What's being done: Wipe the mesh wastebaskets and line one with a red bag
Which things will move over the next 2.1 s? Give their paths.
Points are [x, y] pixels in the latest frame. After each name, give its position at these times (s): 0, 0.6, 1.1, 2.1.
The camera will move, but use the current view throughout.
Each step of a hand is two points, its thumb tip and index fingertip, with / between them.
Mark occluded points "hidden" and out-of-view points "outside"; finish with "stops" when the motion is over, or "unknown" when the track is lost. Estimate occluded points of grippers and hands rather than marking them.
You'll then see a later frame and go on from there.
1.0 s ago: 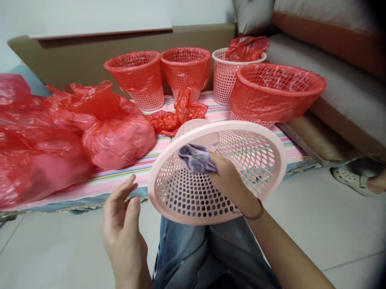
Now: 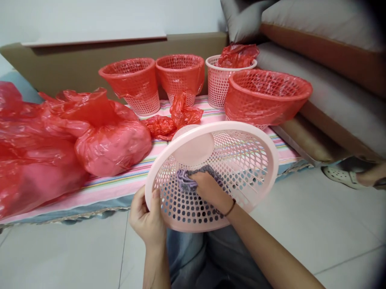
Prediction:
pink mesh wastebasket: [209, 173] [213, 172] [216, 174] [218, 174]
purple and gray cloth: [194, 179] [204, 196] [198, 174] [218, 249]
left hand: [157, 188]/[154, 186] [165, 193]/[160, 188] [172, 197]/[167, 188] [168, 197]/[165, 188]
right hand: [201, 186]/[187, 184] [221, 206]/[198, 186] [198, 179]/[186, 173] [235, 252]/[198, 240]

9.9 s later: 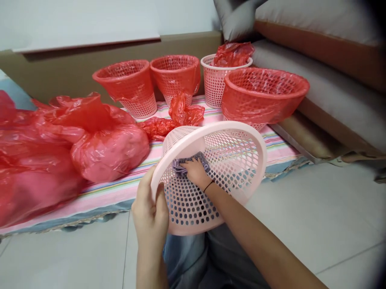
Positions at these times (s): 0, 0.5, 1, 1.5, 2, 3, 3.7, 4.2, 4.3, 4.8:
pink mesh wastebasket: [206, 173] [207, 178] [204, 176] [203, 164] [201, 163] [204, 160] [206, 163] stops
purple and gray cloth: [189, 165] [194, 182] [215, 222] [201, 183] [191, 156] [202, 218] [204, 152] [201, 158] [200, 164] [198, 200]
left hand: [163, 185]/[157, 165] [161, 187]/[158, 168] [159, 192]/[145, 178] [168, 189]/[157, 184] [168, 193]/[160, 185] [172, 193]/[164, 187] [174, 193]/[167, 184] [174, 193]/[167, 185] [174, 194]/[167, 186] [171, 196]/[165, 188]
right hand: [188, 169]/[179, 166] [196, 186]/[181, 182] [223, 237]/[197, 217] [215, 192]/[194, 176] [189, 160]/[181, 156] [219, 220]/[193, 209] [200, 155]/[195, 152] [201, 165]/[191, 160] [204, 171]/[191, 165] [210, 209]/[189, 198]

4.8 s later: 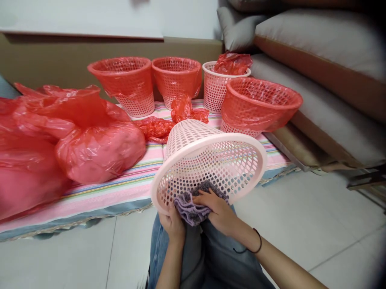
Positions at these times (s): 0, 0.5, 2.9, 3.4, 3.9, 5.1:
pink mesh wastebasket: [206, 167] [206, 167] [234, 157] [229, 159] [216, 163] [213, 170]
purple and gray cloth: [198, 205] [208, 192] hidden hidden [201, 152] [245, 193]
left hand: [170, 201]/[162, 191] [175, 198]/[163, 191] [235, 107]/[238, 119] [234, 117]/[227, 119] [213, 112]/[211, 120] [206, 125]/[205, 128]
right hand: [210, 214]/[188, 203] [221, 204]/[199, 191] unknown

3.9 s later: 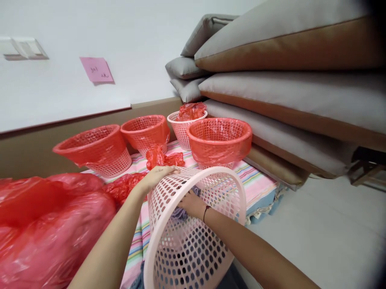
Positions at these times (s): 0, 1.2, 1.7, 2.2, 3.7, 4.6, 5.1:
pink mesh wastebasket: [193, 226] [194, 236] [193, 234] [193, 232] [183, 239] [178, 248] [178, 250]
purple and gray cloth: [184, 204] [244, 258] [212, 233] [189, 215] hidden outside outside
left hand: [176, 166]/[179, 173] [174, 180]/[175, 182] unknown
right hand: [182, 208]/[174, 207] [239, 284]/[221, 281] unknown

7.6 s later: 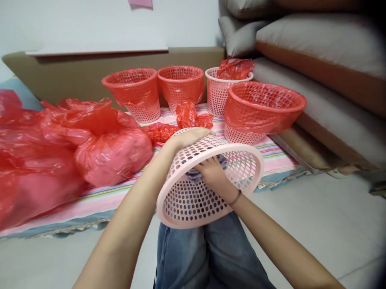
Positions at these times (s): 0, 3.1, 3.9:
purple and gray cloth: [205, 168] [195, 218] [207, 212]
right hand: [201, 172]/[190, 165] [202, 234]/[183, 217] [220, 222]/[194, 202]

